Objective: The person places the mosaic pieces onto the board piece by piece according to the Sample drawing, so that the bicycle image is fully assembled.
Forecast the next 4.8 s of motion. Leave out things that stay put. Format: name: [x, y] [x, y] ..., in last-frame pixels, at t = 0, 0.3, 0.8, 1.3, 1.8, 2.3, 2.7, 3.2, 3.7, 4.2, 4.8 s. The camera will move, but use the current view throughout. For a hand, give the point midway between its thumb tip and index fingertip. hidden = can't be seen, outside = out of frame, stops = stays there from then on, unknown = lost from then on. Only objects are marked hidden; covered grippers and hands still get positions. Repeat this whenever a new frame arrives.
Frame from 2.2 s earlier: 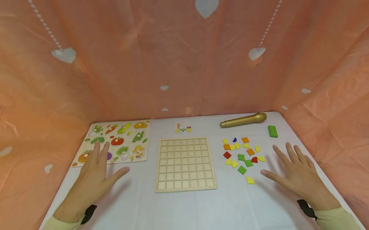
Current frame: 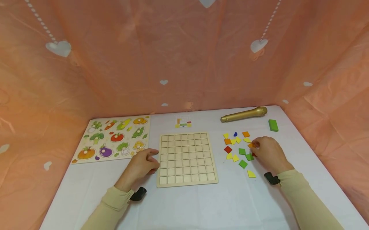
orange square mosaic tile: [251, 146] [248, 144] [224, 141] [191, 143] [172, 146] [170, 149] stops
right hand: [249, 147] [246, 146] [222, 142] [190, 142] [169, 147] [167, 148] [168, 150] [168, 149] [168, 149] [168, 149] [209, 136]

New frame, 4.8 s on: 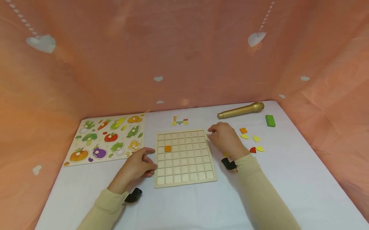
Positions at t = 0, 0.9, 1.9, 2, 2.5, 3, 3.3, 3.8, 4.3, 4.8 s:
orange square mosaic tile: [243, 130] hidden [243, 130] [243, 130] [237, 130] [219, 132] [205, 139] [178, 150] [168, 155] [167, 156]
right hand: [206, 134] [241, 130] [241, 132] [241, 132] [235, 131] [217, 133] [202, 140] [177, 151] [166, 156] [165, 156]

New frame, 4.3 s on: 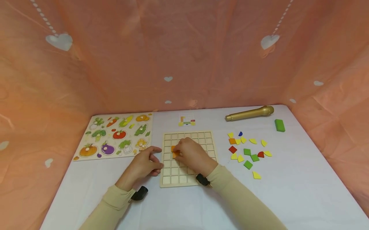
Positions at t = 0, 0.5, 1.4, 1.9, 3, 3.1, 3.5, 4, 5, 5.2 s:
orange square mosaic tile: [232, 141] [232, 141] [232, 141] [232, 141] [232, 141] [232, 142] [230, 141] [229, 142] [226, 143] [223, 143]
right hand: [172, 155] [172, 156] [171, 156] [181, 150] [229, 141] [229, 142] [228, 143] [227, 144] [223, 145] [221, 144]

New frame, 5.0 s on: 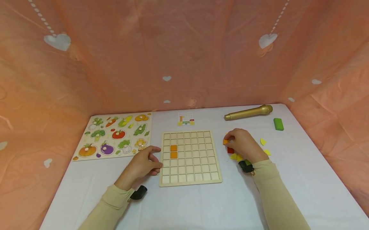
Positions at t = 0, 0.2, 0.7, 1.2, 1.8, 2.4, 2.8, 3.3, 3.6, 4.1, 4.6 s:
orange square mosaic tile: [225, 142] [222, 142] [201, 150] [177, 158] [174, 161] stops
right hand: [223, 144] [220, 143] [198, 151] [174, 160] [172, 162] [171, 162] [171, 163] [171, 163] [171, 163] [181, 156] [211, 153]

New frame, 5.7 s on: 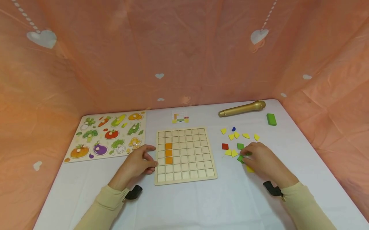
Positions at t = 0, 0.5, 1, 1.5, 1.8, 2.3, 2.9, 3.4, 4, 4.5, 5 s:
yellow quarter-circle mosaic tile: [250, 170] [249, 169] [248, 168] [229, 158] [204, 150] [180, 146] [175, 145] stops
right hand: [240, 159] [246, 170] [245, 170] [226, 159] [203, 151] [177, 147] [172, 146] stops

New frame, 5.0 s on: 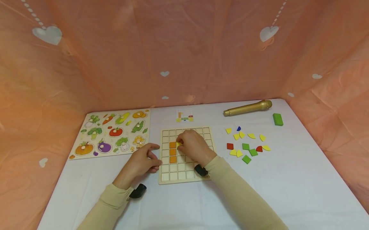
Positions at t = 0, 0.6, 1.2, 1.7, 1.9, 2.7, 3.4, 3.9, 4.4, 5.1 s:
yellow quarter-circle mosaic tile: [239, 153] [239, 153] [239, 153] [239, 153] [239, 153] [238, 157] [179, 163] [166, 168] stops
right hand: [175, 145] [176, 145] [211, 146] [238, 154] [238, 155] [235, 158] [177, 164] [165, 169] stops

